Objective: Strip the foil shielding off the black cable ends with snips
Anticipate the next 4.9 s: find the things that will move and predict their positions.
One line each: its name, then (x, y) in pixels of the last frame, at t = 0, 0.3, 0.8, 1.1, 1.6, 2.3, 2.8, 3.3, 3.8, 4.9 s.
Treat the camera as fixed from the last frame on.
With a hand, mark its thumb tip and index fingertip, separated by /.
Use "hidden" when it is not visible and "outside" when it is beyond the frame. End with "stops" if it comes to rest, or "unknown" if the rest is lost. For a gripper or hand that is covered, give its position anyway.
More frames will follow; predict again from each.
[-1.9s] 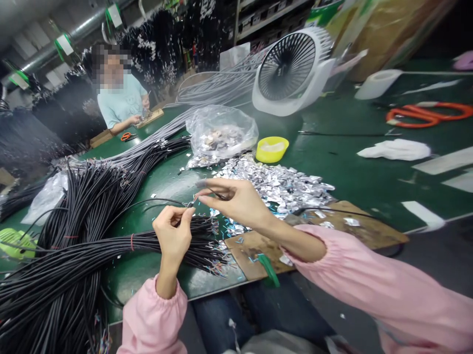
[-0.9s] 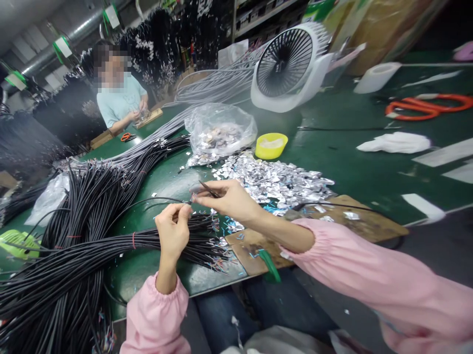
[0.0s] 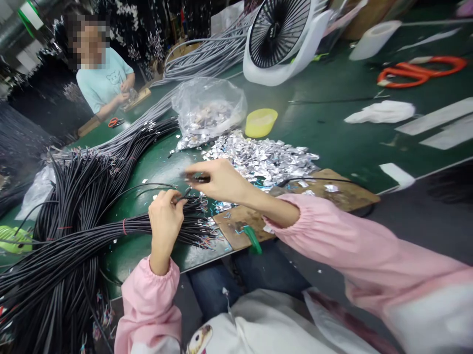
small dark snips: (200, 178) (200, 177) (202, 176) (203, 175) (201, 174) (205, 184) (210, 185) (205, 179) (205, 175) (203, 172)
black cable: hidden hidden (116, 200) (126, 190) stops
left hand: (182, 200)/(183, 198) (187, 220)/(194, 222) (161, 175)/(154, 161) (172, 186)/(176, 180) (174, 185)/(175, 189) (176, 187)/(177, 191) (178, 189)/(175, 214) (187, 193)/(185, 196) (178, 192)/(185, 201) (181, 192)/(180, 198)
right hand: (189, 182)/(177, 178) (197, 195)/(189, 197) (188, 190)/(185, 194) (185, 174)/(180, 177) (184, 178)/(180, 171) (183, 184)/(177, 184) (187, 187)/(179, 184) (188, 182)/(183, 176) (188, 179)/(184, 172) (184, 182)/(188, 188)

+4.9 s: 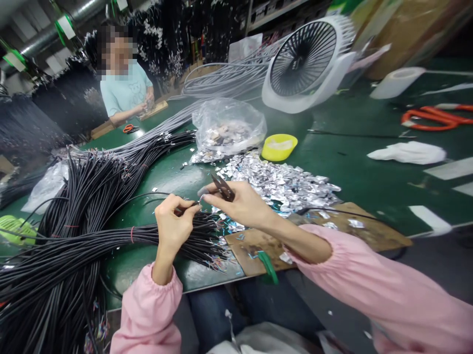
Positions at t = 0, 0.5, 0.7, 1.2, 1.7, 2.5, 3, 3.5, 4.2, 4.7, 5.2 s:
small dark snips: (222, 188) (215, 191) (216, 185) (223, 194) (224, 200) (225, 200) (223, 196) (215, 185) (210, 187) (219, 183) (216, 198)
left hand: (195, 204)/(194, 210) (198, 205)/(197, 208) (198, 205)/(198, 211) (193, 203)/(194, 197) (190, 204)/(193, 199) (188, 202)/(190, 203) (190, 202)/(193, 209) (195, 201)/(198, 206) (188, 197)/(195, 210) stops
right hand: (202, 195)/(204, 201) (200, 197)/(208, 203) (199, 200)/(206, 201) (201, 192)/(201, 195) (204, 197)/(194, 202) (204, 195)/(195, 197) (199, 195)/(200, 201) (192, 202)/(200, 195) (191, 198)/(199, 197) (197, 188)/(202, 194) (207, 195)/(197, 196)

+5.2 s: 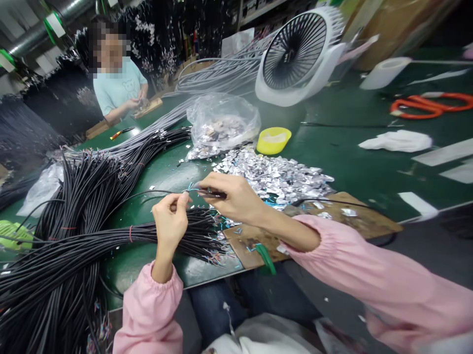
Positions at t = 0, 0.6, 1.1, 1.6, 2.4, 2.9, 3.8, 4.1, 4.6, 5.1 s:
small dark snips: (213, 194) (225, 183) (210, 194) (215, 183) (215, 179) (218, 197) (219, 196) (219, 196) (220, 196) (216, 186)
left hand: (186, 193)/(192, 203) (174, 189)/(178, 200) (185, 196)/(190, 206) (188, 197)/(188, 202) (192, 202)/(189, 211) (181, 202)/(182, 209) (181, 202)/(185, 207) (181, 202)/(185, 208) (180, 197)/(185, 204) (189, 201)/(191, 206)
right hand: (203, 192)/(194, 193) (211, 181)/(205, 185) (202, 193)/(195, 196) (200, 189)/(202, 193) (192, 197)/(204, 201) (197, 195)/(189, 199) (196, 195)/(189, 199) (197, 194)/(189, 199) (199, 193)/(190, 193) (191, 194)/(201, 196)

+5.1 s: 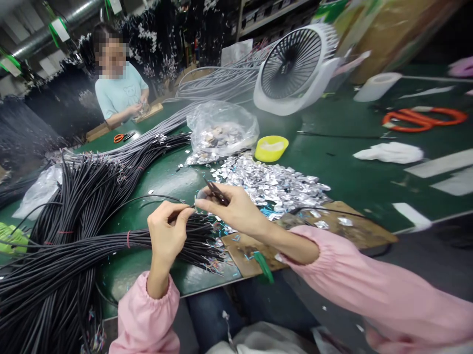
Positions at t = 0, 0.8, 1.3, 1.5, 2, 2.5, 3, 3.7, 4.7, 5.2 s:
small dark snips: (217, 193) (202, 214) (216, 192) (213, 188) (211, 194) (226, 176) (224, 197) (223, 197) (224, 195) (221, 201)
left hand: (190, 207)/(192, 212) (186, 202)/(186, 221) (188, 204)/(191, 212) (193, 206)/(194, 210) (191, 206)/(194, 212) (189, 204)/(191, 209) (190, 204)/(193, 205) (189, 204)/(195, 210) (187, 202)/(194, 214) (186, 202)/(194, 215)
right hand: (192, 201)/(201, 202) (211, 211)/(195, 212) (195, 193)/(205, 197) (191, 195)/(202, 199) (194, 196)/(206, 200) (203, 180)/(210, 185) (199, 198)/(197, 192) (201, 197)/(197, 189) (199, 196)/(198, 186) (203, 202)/(194, 190)

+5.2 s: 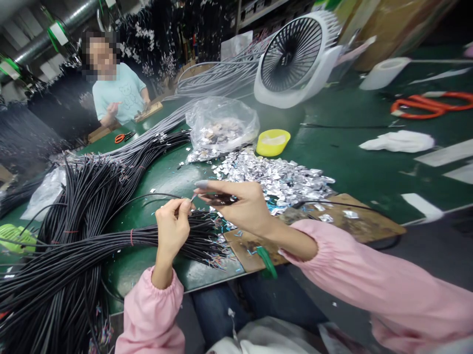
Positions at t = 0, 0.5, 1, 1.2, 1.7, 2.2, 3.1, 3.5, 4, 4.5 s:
small dark snips: (220, 198) (220, 196) (210, 215) (211, 205) (216, 186) (217, 184) (214, 193) (229, 181) (219, 187) hidden
black cable: (140, 197) (140, 197) (139, 197) (138, 198) (140, 196) (141, 196) (141, 196) (147, 226) (150, 226) hidden
left hand: (186, 199)/(195, 212) (189, 200)/(194, 216) (187, 198)/(192, 211) (184, 196)/(186, 200) (187, 196)/(187, 207) (189, 200)/(191, 203) (190, 198)/(190, 201) (199, 210)/(202, 213) (200, 233)/(203, 238) (155, 201)/(151, 206)
right hand: (203, 199)/(193, 187) (201, 197)/(190, 181) (209, 208)/(183, 204) (203, 200)/(187, 186) (193, 195)/(189, 175) (196, 192)/(190, 180) (198, 197)/(190, 183) (211, 182)/(202, 171) (206, 190)/(193, 185) (198, 220)/(185, 221)

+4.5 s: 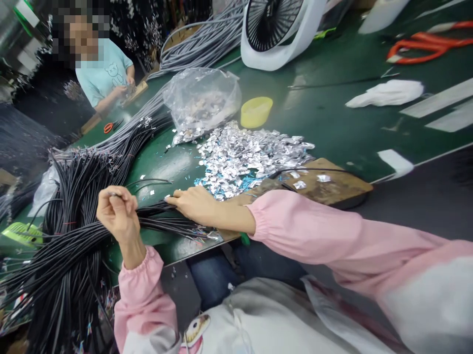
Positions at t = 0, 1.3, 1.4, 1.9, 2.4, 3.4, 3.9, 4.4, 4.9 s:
small dark snips: hidden (189, 186) (188, 185) (179, 181) (175, 183) (186, 183) (185, 183) (189, 176) (186, 177)
black cable: (113, 196) (124, 188) stops
left hand: (121, 191)/(125, 195) (165, 186)/(168, 188) (166, 186)/(167, 189) (166, 186)/(168, 190) (169, 186)/(171, 190) (165, 187)/(173, 200) (169, 186)/(170, 193) stops
right hand: (180, 201)/(170, 204) (175, 186)/(168, 186) (173, 186)/(168, 177) (176, 180)/(175, 174) (178, 181)/(176, 179) (176, 185)/(166, 182) (174, 187)/(164, 181) (172, 178)/(176, 183) (170, 180)/(173, 186)

